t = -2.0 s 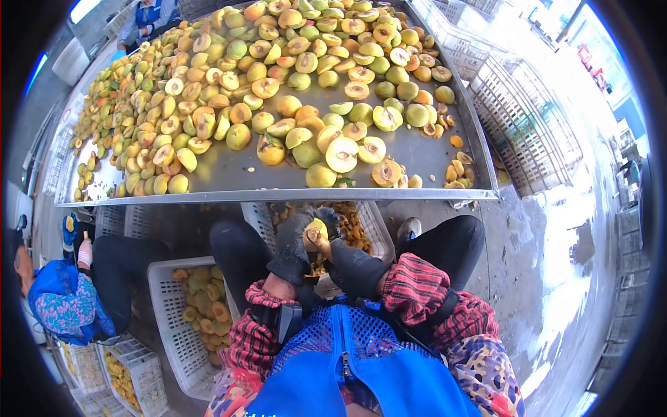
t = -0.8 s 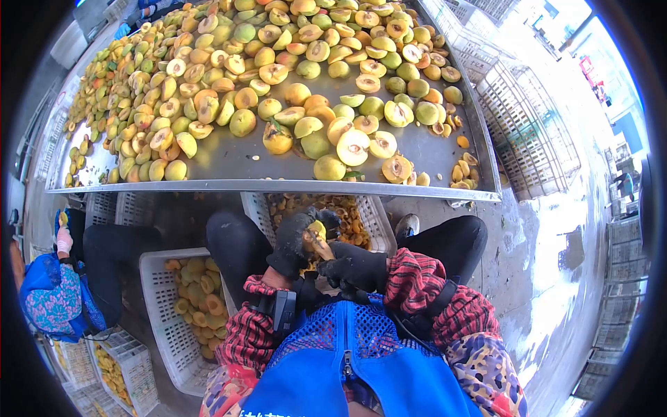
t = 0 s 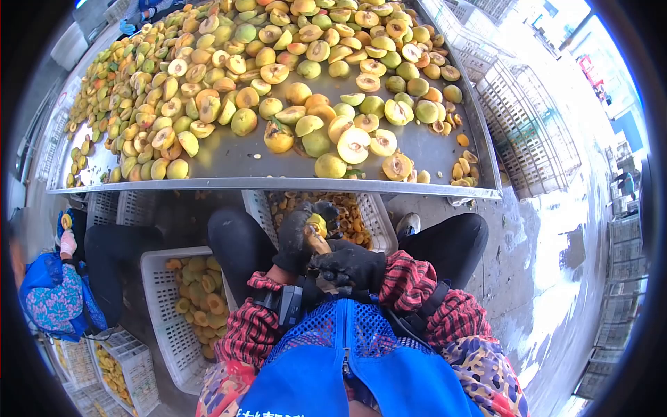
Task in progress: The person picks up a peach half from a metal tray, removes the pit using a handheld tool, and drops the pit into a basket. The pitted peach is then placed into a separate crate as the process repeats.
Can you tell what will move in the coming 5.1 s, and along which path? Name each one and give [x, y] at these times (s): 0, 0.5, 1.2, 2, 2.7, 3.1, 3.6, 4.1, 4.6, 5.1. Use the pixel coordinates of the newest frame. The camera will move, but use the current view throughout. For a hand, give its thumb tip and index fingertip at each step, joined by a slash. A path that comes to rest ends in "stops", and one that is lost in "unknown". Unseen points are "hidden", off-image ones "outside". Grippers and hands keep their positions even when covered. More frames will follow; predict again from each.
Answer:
wooden-handled pitting knife: [318, 243] [324, 244] [342, 241] [359, 238] [400, 201] [393, 213] [392, 213] [391, 213] [398, 209] [402, 213]
small yellow peach half: [316, 225] [317, 227] [181, 261] hidden hidden hidden hidden hidden hidden hidden
large yellow-orange peach half: [278, 138] [278, 138] [278, 138] [281, 139] [368, 223] [367, 236] [374, 232] [370, 225] [378, 224] [376, 216]
left hand: [309, 213]/[323, 210] [313, 211]/[327, 207] [174, 244]/[185, 232] [287, 132]/[271, 115] [379, 252]/[375, 214] [366, 235]/[369, 215] [362, 233]/[367, 215] [356, 218]/[357, 197] [373, 225]/[374, 203] [370, 220]/[368, 203]
right hand: [315, 260]/[314, 266] [327, 261]/[323, 262] [351, 268]/[351, 266] [360, 253]/[359, 247] [391, 227]/[384, 207] [382, 235]/[379, 226] [389, 234]/[377, 234] [382, 228]/[371, 224] [393, 225]/[370, 214] [388, 216]/[373, 207]

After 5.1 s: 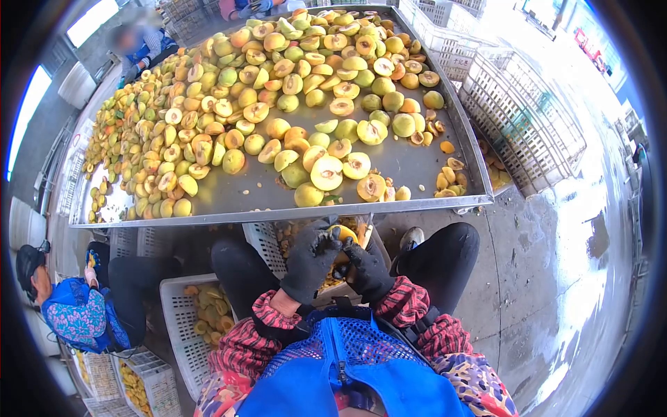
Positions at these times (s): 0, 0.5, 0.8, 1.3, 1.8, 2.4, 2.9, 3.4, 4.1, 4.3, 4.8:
wooden-handled pitting knife: [366, 235] [362, 230] [335, 233] [312, 252] [313, 254] [311, 262] [319, 262] [315, 265] [308, 270] stops
large yellow-orange peach half: [343, 240] [337, 235] [306, 235] [293, 242] [298, 245] [309, 247] [310, 251] [305, 253] [306, 262] stops
left hand: [336, 244]/[333, 228] [300, 236]/[310, 220] [280, 220]/[314, 209] [307, 238]/[300, 214] [291, 236]/[300, 229] [304, 242]/[302, 230] [304, 243]/[310, 233] [302, 243]/[306, 231] [313, 259]/[312, 247] stops
right hand: [350, 239]/[339, 231] [355, 232]/[336, 229] [327, 246]/[318, 241] [317, 275]/[324, 262] [321, 277]/[325, 265] [314, 285]/[321, 270] [324, 283]/[330, 274] [318, 291]/[321, 277] [312, 294]/[320, 281] stops

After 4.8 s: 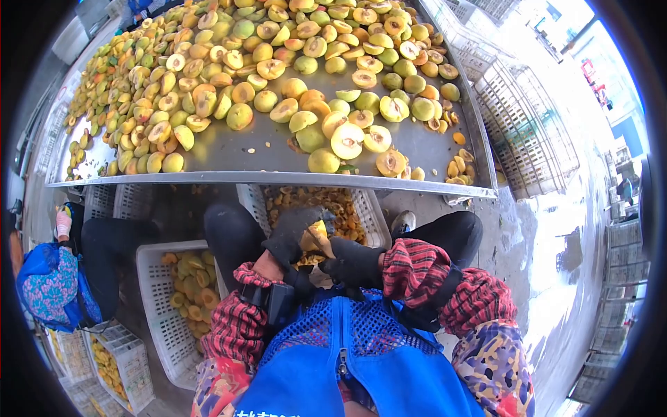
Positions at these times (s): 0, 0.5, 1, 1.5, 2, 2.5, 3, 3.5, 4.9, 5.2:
wooden-handled pitting knife: [323, 243] [325, 241] [326, 249] [321, 249] [314, 243] [310, 246] [305, 247] [311, 252] [365, 237] [374, 231]
large yellow-orange peach half: [315, 236] [316, 227] [317, 239] [314, 240] [304, 227] [303, 229] [302, 231] [305, 239] [311, 234] [332, 239]
left hand: [323, 228]/[323, 220] [319, 225]/[318, 212] [320, 226]/[329, 215] [316, 227]/[324, 218] [305, 223]/[307, 215] [305, 225]/[302, 214] [301, 227]/[301, 214] [315, 234]/[315, 225] [325, 244]/[325, 227] [331, 254]/[335, 230]
right hand: [324, 266]/[328, 256] [321, 264]/[320, 262] [322, 276]/[322, 275] [316, 273]/[321, 270] [314, 261]/[322, 249] [308, 267]/[315, 255] [301, 269]/[308, 260] [306, 272]/[314, 263] [357, 252]/[359, 247] [358, 251]/[359, 237]

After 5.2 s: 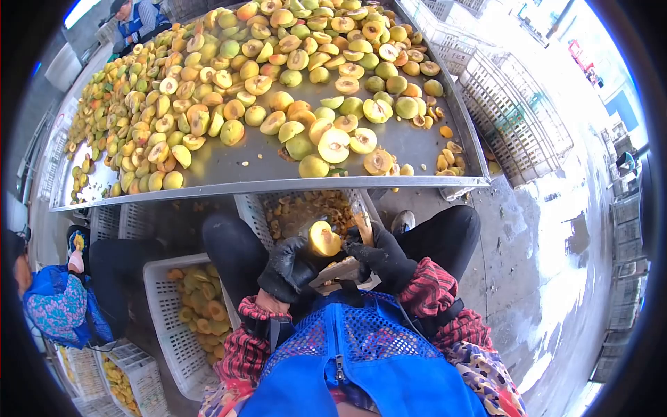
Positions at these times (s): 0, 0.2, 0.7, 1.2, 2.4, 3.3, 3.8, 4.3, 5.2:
wooden-handled pitting knife: [364, 227] [359, 226] [426, 195] [422, 199] [408, 211] [405, 211] [412, 209] [479, 156] [434, 142]
large yellow-orange peach half: [324, 239] [332, 235] [361, 205] [439, 114] [441, 98] stops
bunch of peach scraps: [449, 161] [449, 161] [449, 161] [449, 161] [449, 161] [432, 168] [419, 155] [418, 157] [417, 163]
left hand: [323, 252]/[327, 229] [327, 238]/[331, 220] [365, 196]/[371, 181] [450, 105]/[452, 102] [447, 114]/[444, 103] [454, 171]/[453, 169] [395, 137]/[404, 126] [393, 161]/[401, 139] [428, 149]/[426, 140]
right hand: [349, 247]/[351, 234] [343, 257]/[347, 235] [412, 212]/[406, 199] [418, 208]/[409, 204] [413, 224]/[403, 219] [409, 229]/[399, 222] [411, 230]/[402, 220] [470, 166]/[465, 161] [434, 158]/[429, 152]

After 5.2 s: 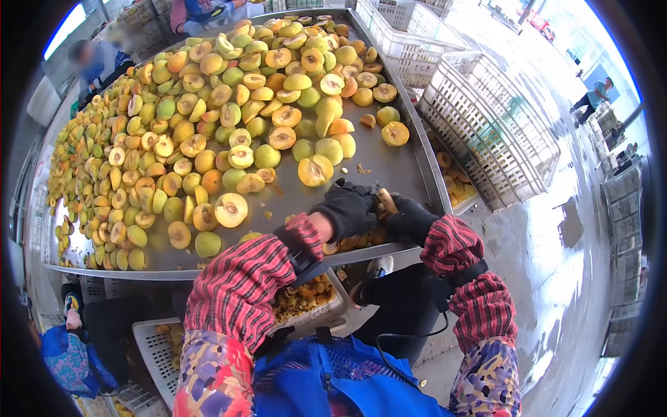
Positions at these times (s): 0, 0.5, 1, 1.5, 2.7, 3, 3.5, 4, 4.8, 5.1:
wooden-handled pitting knife: [385, 199] [307, 225] [281, 266] [297, 230] [266, 235] [262, 236] [274, 306] [293, 300] hidden hidden
orange peach half: [250, 183] [250, 183] [250, 183] [250, 183] [250, 183] [250, 183] [250, 183] [250, 183] [250, 183] [265, 195]
bunch of peach scraps: [363, 229] [305, 245] [276, 287] hidden hidden hidden hidden hidden hidden hidden
left hand: [374, 214]/[373, 200] [296, 253]/[307, 244] [279, 290]/[275, 271] [229, 247]/[228, 231] [268, 256]/[272, 249] [266, 261]/[271, 253] [248, 291]/[239, 287] [287, 173]/[278, 173] [243, 210]/[240, 190] [269, 191]/[270, 178]
right hand: [384, 221]/[380, 211] [317, 250]/[307, 238] [298, 284]/[275, 264] [300, 260]/[292, 236] [273, 255]/[265, 247] [271, 264]/[256, 246] [294, 315]/[267, 298] [309, 313]/[296, 297] [311, 328]/[310, 315] [311, 324]/[308, 311]

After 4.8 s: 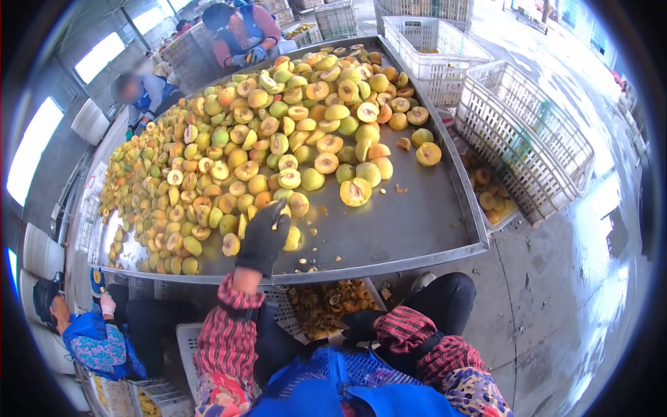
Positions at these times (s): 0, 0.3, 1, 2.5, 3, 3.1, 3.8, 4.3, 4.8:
wooden-handled pitting knife: hidden hidden [339, 298] [295, 308] [295, 311] [295, 309] [286, 313] [296, 311] [293, 316]
orange peach half: [298, 204] [310, 214] [287, 271] [293, 296] [290, 294] [290, 294] [291, 293] [289, 298] [294, 301]
left hand: [288, 224]/[286, 207] [313, 210]/[314, 199] [278, 270]/[290, 247] [293, 294]/[289, 281] [290, 297]/[280, 281] [290, 297]/[283, 282] [290, 297]/[280, 280] [283, 291]/[285, 284] [295, 304]/[289, 289]
right hand: [345, 336]/[347, 325] [346, 332]/[346, 321] [333, 319]/[334, 311] [295, 331]/[303, 318] [295, 330]/[302, 317] [297, 330]/[303, 317] [286, 334]/[290, 323] [297, 328]/[304, 317] [295, 336]/[302, 325]

